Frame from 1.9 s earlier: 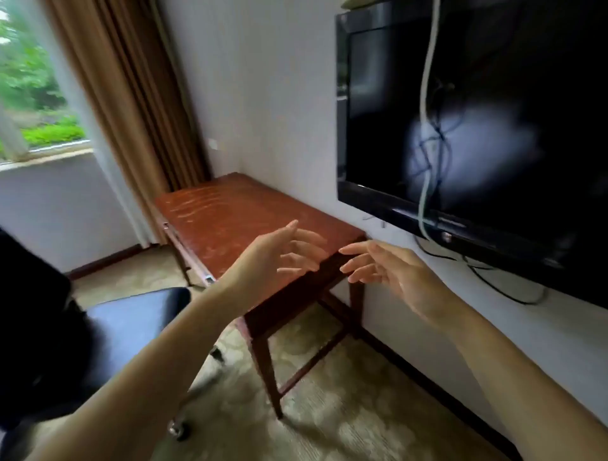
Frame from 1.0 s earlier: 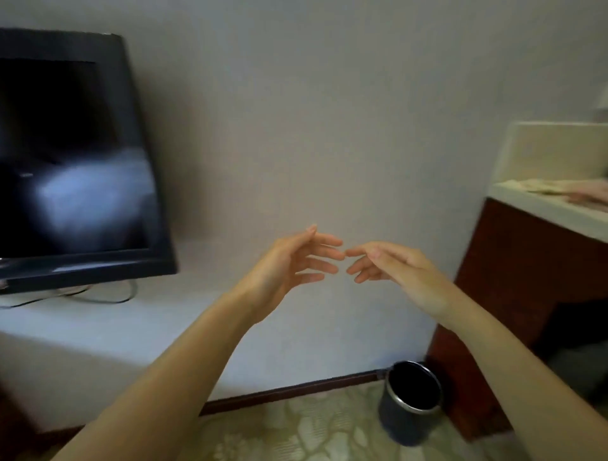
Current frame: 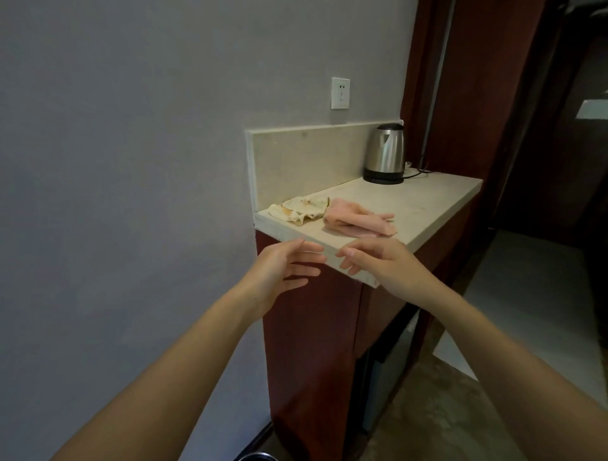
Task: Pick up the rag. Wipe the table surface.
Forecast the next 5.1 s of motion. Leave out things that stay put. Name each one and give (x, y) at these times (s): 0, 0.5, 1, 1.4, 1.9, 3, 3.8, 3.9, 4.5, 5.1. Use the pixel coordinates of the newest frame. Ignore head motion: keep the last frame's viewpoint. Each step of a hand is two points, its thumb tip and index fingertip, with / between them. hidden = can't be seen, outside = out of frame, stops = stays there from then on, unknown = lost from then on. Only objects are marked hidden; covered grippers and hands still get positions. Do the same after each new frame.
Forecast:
pale yellow rag: (299, 209) (289, 210) (288, 209) (233, 282) hidden hidden hidden hidden hidden hidden
left hand: (303, 236)/(326, 248) (289, 205)/(287, 209) (249, 238)/(258, 240) (205, 284)/(230, 294) unknown
right hand: (342, 245)/(333, 252) (305, 210)/(295, 205) (304, 203)/(295, 206) (222, 256)/(217, 255) unknown

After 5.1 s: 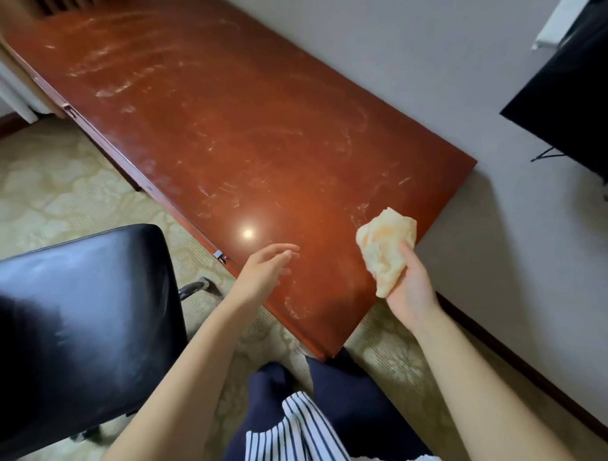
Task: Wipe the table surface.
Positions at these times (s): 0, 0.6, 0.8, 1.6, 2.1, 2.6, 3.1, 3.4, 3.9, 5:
pale yellow rag: (385, 247) (334, 275) (330, 303) (292, 274) (311, 301) (332, 243) (378, 243) (383, 193) (353, 253) (372, 188)
left hand: (287, 251)/(301, 248) (271, 270)/(264, 253) (271, 273)/(244, 262) (255, 265)/(241, 265) (259, 266)/(243, 260) (306, 249)/(288, 236) (336, 244)/(315, 224) (338, 244)/(318, 222) (331, 233)/(316, 208) (359, 245)/(307, 219)
right hand: (395, 240)/(378, 237) (323, 310)/(313, 285) (336, 338)/(314, 318) (284, 309)/(268, 287) (326, 320)/(304, 306) (329, 274)/(315, 249) (402, 259)/(378, 250) (382, 212)/(370, 193) (361, 280)/(343, 266) (370, 214)/(354, 197)

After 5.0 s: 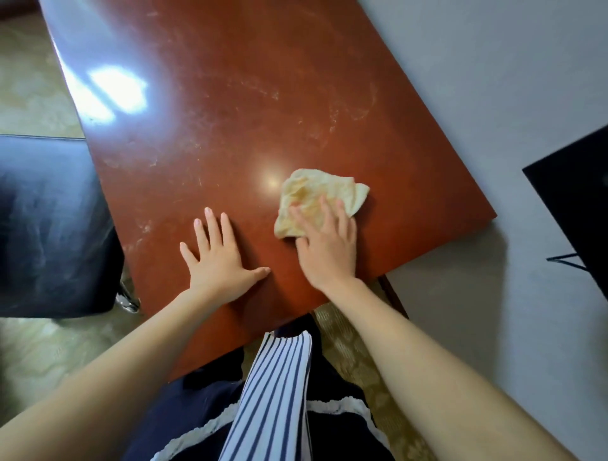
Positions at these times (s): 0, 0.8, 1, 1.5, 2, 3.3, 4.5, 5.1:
pale yellow rag: (318, 202) (409, 189) (459, 179) (312, 194) (260, 221) (121, 213) (150, 173) (185, 227)
left hand: (270, 265)/(219, 210) (288, 257)/(272, 198) (299, 261)/(291, 207) (247, 256)/(222, 208) (199, 265)/(114, 238) (175, 279)/(136, 253) (154, 278)/(149, 255) (130, 199)/(130, 200)
right hand: (300, 233)/(292, 204) (408, 223)/(398, 193) (445, 203)/(444, 177) (292, 227)/(284, 199) (273, 256)/(251, 232) (131, 247)/(108, 234) (154, 210)/(141, 196) (206, 243)/(186, 238)

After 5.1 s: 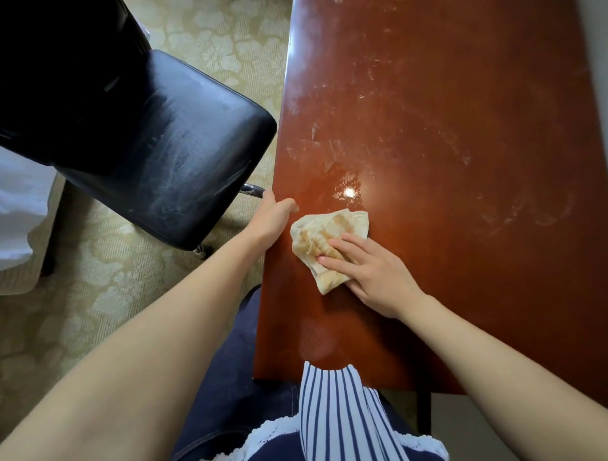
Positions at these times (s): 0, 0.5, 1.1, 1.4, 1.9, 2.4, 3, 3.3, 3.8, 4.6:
pale yellow rag: (329, 245) (321, 137) (307, 181) (310, 225) (356, 249) (401, 177) (290, 193) (302, 206) (378, 123) (356, 195)
left hand: (299, 197)/(287, 190) (274, 159)/(283, 170) (255, 167)/(286, 175) (276, 190)/(293, 203) (307, 205)/(289, 187) (311, 134)/(310, 109) (300, 152)/(307, 133) (316, 154)/(321, 131) (335, 118)/(333, 99) (369, 135)/(369, 119)
right hand: (342, 271)/(323, 254) (319, 162)/(307, 141) (309, 216)/(292, 195) (312, 270)/(298, 246) (364, 286)/(351, 271) (375, 184)/(383, 163) (252, 210)/(262, 200) (279, 225)/(283, 206) (367, 140)/(368, 114) (355, 229)/(347, 200)

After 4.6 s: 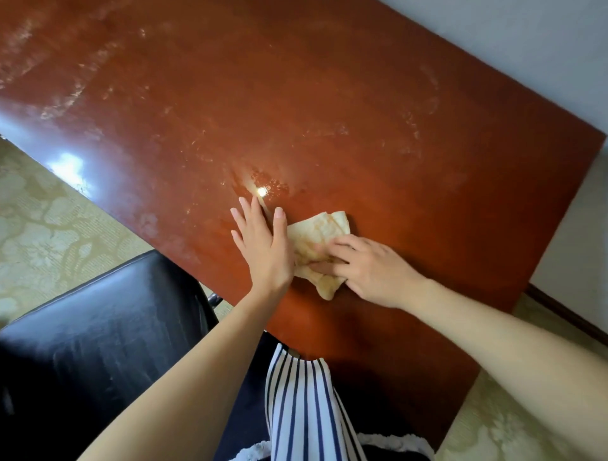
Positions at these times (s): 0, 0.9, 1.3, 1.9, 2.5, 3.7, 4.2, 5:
pale yellow rag: (317, 249) (281, 215) (290, 258) (372, 171) (376, 215) (377, 167) (411, 94) (375, 176)
left hand: (275, 210)/(254, 193) (236, 215)/(223, 201) (253, 205)/(245, 189) (297, 190)/(282, 170) (341, 162)/(321, 132) (346, 148)/(326, 124) stops
right hand: (348, 271)/(317, 260) (288, 264)/(277, 245) (282, 278)/(285, 263) (375, 181)/(373, 166) (363, 228)/(363, 218) (370, 179)/(364, 166) (419, 95)/(416, 81) (366, 190)/(362, 179)

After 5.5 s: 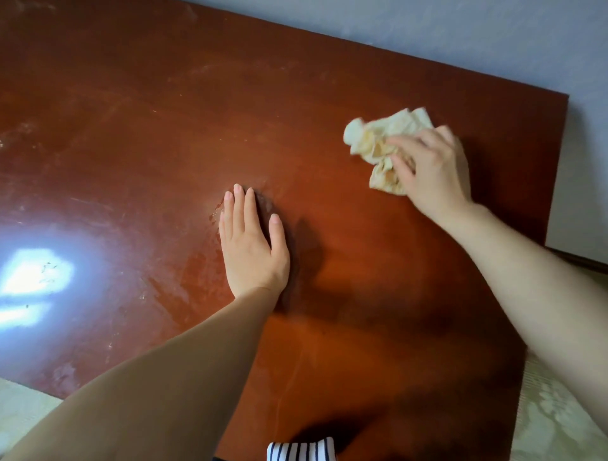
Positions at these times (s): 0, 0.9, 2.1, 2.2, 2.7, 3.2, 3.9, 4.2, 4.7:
pale yellow rag: (391, 147) (352, 249) (331, 169) (317, 207) (312, 112) (314, 44) (293, 203) (306, 212) (315, 107)
right hand: (396, 154)/(390, 140) (357, 253)/(346, 248) (332, 182)/(325, 172) (318, 216)/(311, 209) (318, 111)/(312, 100) (317, 36)/(313, 26) (296, 221)/(282, 211) (317, 217)/(306, 211) (316, 115)/(312, 105)

